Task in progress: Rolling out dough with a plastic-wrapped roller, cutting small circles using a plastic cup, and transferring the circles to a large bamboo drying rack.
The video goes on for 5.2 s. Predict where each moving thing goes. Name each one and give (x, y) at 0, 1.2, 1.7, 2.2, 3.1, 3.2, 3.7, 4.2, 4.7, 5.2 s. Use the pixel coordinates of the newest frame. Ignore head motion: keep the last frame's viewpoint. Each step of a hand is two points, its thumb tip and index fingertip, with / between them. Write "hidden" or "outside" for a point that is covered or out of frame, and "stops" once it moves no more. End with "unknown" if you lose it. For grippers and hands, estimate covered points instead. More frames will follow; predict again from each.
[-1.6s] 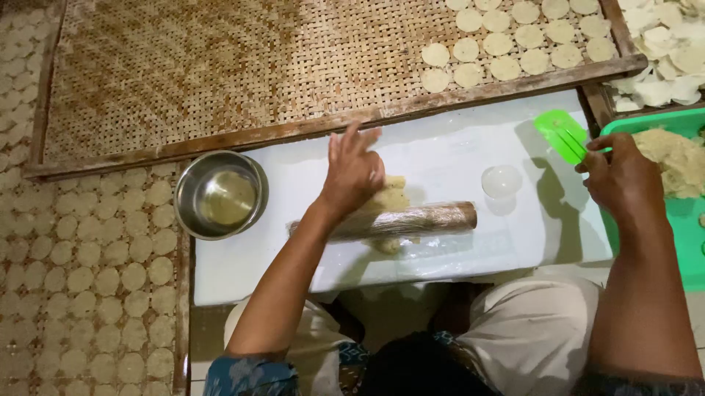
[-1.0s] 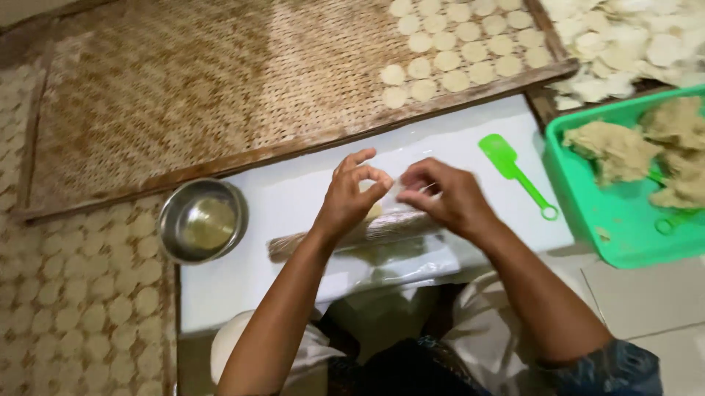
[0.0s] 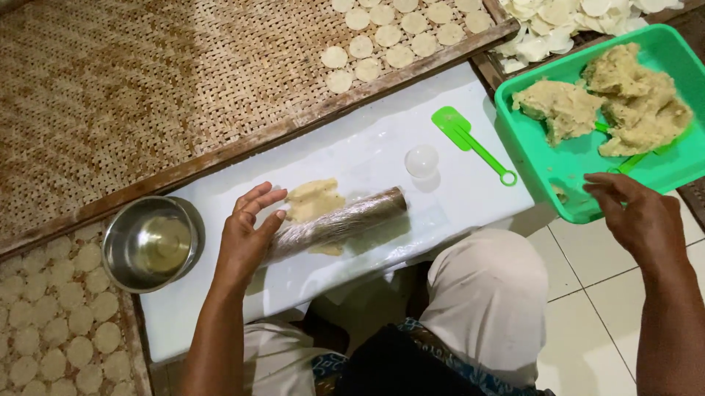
plastic-wrapped wooden rolling pin: (325, 228) (334, 244) (308, 201) (308, 207) (339, 252) (339, 249) (335, 229) (338, 220) (339, 231) (340, 244)
left hand: (284, 216)/(286, 198) (303, 261)/(287, 231) (278, 225)/(272, 193) (264, 198)/(263, 192) (286, 239)/(267, 207) (285, 236)/(267, 201) (268, 220)/(254, 171) (257, 204)/(255, 151) (269, 223)/(260, 172) (282, 234)/(264, 199)
right hand: (598, 196)/(594, 181) (388, 234)/(364, 190) (357, 196)/(327, 168) (355, 204)/(323, 171) (355, 220)/(346, 195) (352, 210)/(343, 189) (338, 175)/(329, 149) (326, 169)/(321, 141) (338, 185)/(336, 154) (341, 203)/(337, 176)

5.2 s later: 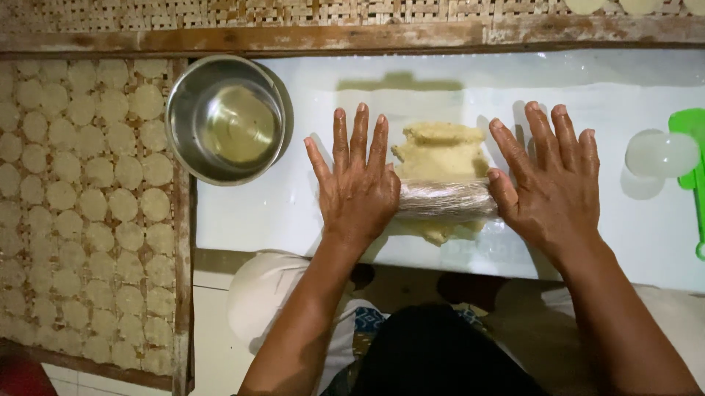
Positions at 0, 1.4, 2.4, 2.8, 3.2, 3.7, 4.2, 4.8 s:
plastic-wrapped wooden rolling pin: (441, 200) (443, 198) (451, 172) (444, 194) (446, 203) (443, 214) (440, 225) (444, 219)
left hand: (384, 170)/(380, 116) (396, 178)/(381, 131) (401, 143)/(381, 90) (417, 107)/(383, 56) (393, 149)/(389, 86) (378, 188)/(394, 119) (395, 198)/(381, 149) (413, 204)/(382, 161)
right hand: (492, 172)/(499, 123) (509, 177)/(515, 134) (496, 149)/(520, 95) (497, 152)/(515, 86) (484, 166)/(500, 106) (481, 191)/(493, 135) (486, 210)/(502, 158) (487, 225)/(510, 180)

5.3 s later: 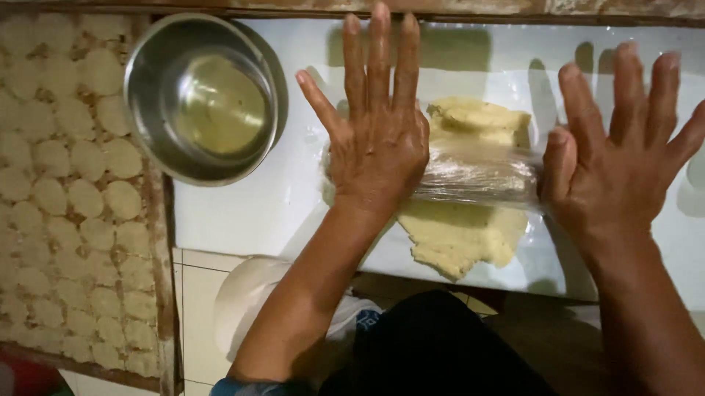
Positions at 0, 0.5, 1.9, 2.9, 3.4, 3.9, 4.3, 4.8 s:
plastic-wrapped wooden rolling pin: (476, 176) (480, 166) (493, 115) (496, 97) (498, 103) (495, 145) (490, 168) (472, 232)
left hand: (404, 101)/(407, 24) (394, 62)/outside (464, 80)/outside (462, 8)/outside (474, 42)/outside (451, 147)/(408, 90) (408, 183)/(418, 148) (435, 230)/(403, 169)
right hand: (561, 119)/(568, 59) (570, 84)/outside (564, 80)/(593, 3) (583, 19)/outside (565, 39)/outside (560, 160)/(605, 80) (537, 196)/(557, 136) (514, 240)/(540, 180)

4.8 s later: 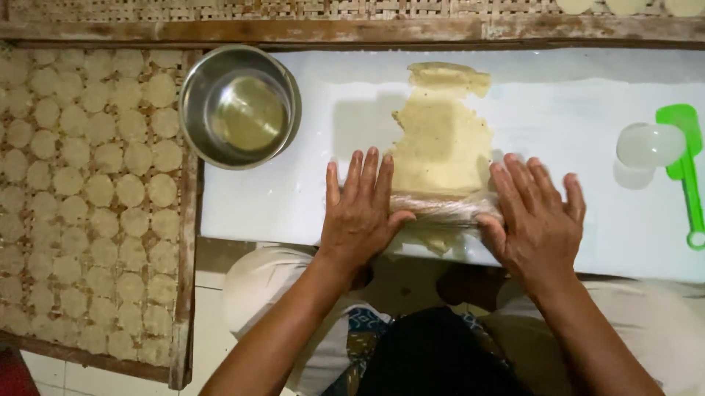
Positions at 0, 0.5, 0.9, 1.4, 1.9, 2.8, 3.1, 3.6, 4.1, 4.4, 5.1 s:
plastic-wrapped wooden rolling pin: (445, 209) (454, 171) (460, 170) (446, 201) (451, 161) (460, 119) (462, 112) (463, 113) (454, 156) (457, 157) (457, 181)
left hand: (416, 213)/(386, 157) (400, 132)/(394, 68) (395, 104)/(398, 42) (400, 218)/(386, 177) (426, 155)/(404, 94) (404, 84)/(413, 20) (413, 61)/(413, 10) (436, 78)/(416, 21) (431, 95)/(415, 39) (427, 91)/(408, 37) (404, 140)/(401, 84)
right hand: (479, 212)/(497, 163) (507, 123)/(514, 73) (502, 113)/(515, 61) (485, 221)/(486, 179) (484, 163)/(503, 105) (513, 71)/(526, 18) (518, 50)/outside (506, 72)/(527, 16) (512, 115)/(516, 64) (494, 102)/(510, 46) (469, 152)/(491, 97)

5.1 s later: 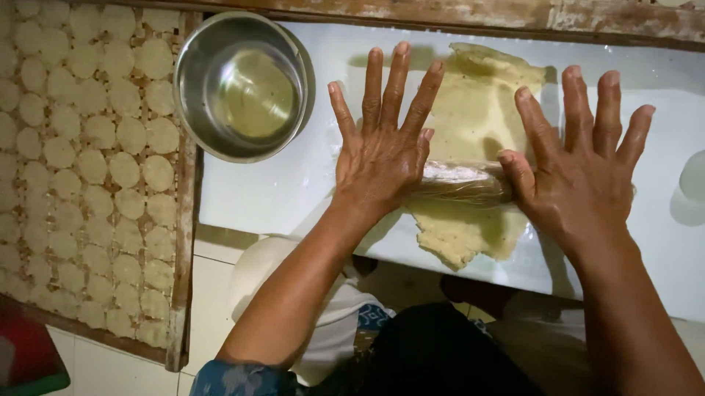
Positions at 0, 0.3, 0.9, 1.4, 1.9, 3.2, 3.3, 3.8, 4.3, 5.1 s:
plastic-wrapped wooden rolling pin: (480, 185) (477, 187) (474, 180) (468, 194) (465, 212) (455, 224) (453, 215) (470, 154) (459, 175) (463, 164)
left hand: (425, 131)/(431, 67) (421, 143)/(427, 82) (421, 153)/(414, 94) (410, 119)/(434, 59) (389, 166)/(431, 95) (410, 223)/(387, 183) (418, 221)/(392, 176) (425, 82)/(426, 22) (422, 138)/(409, 78) (439, 132)/(422, 75)
right hand: (502, 156)/(532, 91) (497, 167)/(526, 105) (487, 177)/(511, 115) (495, 146)/(516, 86) (489, 177)/(507, 117) (481, 248)/(510, 202) (478, 238)/(507, 193) (520, 94)/(538, 37) (496, 159)/(518, 106) (508, 135)/(534, 82)

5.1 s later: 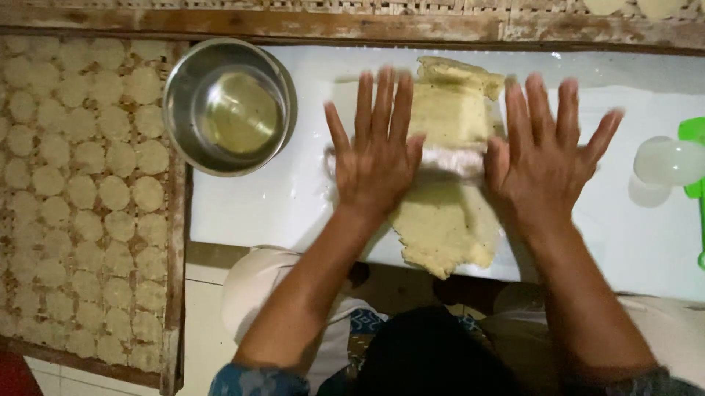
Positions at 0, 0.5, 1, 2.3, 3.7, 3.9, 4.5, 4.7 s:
plastic-wrapped wooden rolling pin: (449, 164) (457, 117) (464, 156) (469, 160) (473, 125) (473, 111) (465, 154) (468, 156)
left hand: (424, 134)/(403, 80) (411, 32)/(419, 29) (430, 156)/(395, 108) (417, 82)/(404, 23) (429, 86)/(425, 19) (427, 61)/outside (425, 167)/(396, 120) (407, 175)/(402, 130)
right hand: (491, 133)/(512, 80) (494, 36)/outside (472, 169)/(505, 111) (499, 98)/(511, 28) (494, 95)/(514, 31) (507, 53)/outside (477, 169)/(491, 116) (495, 177)/(492, 128)

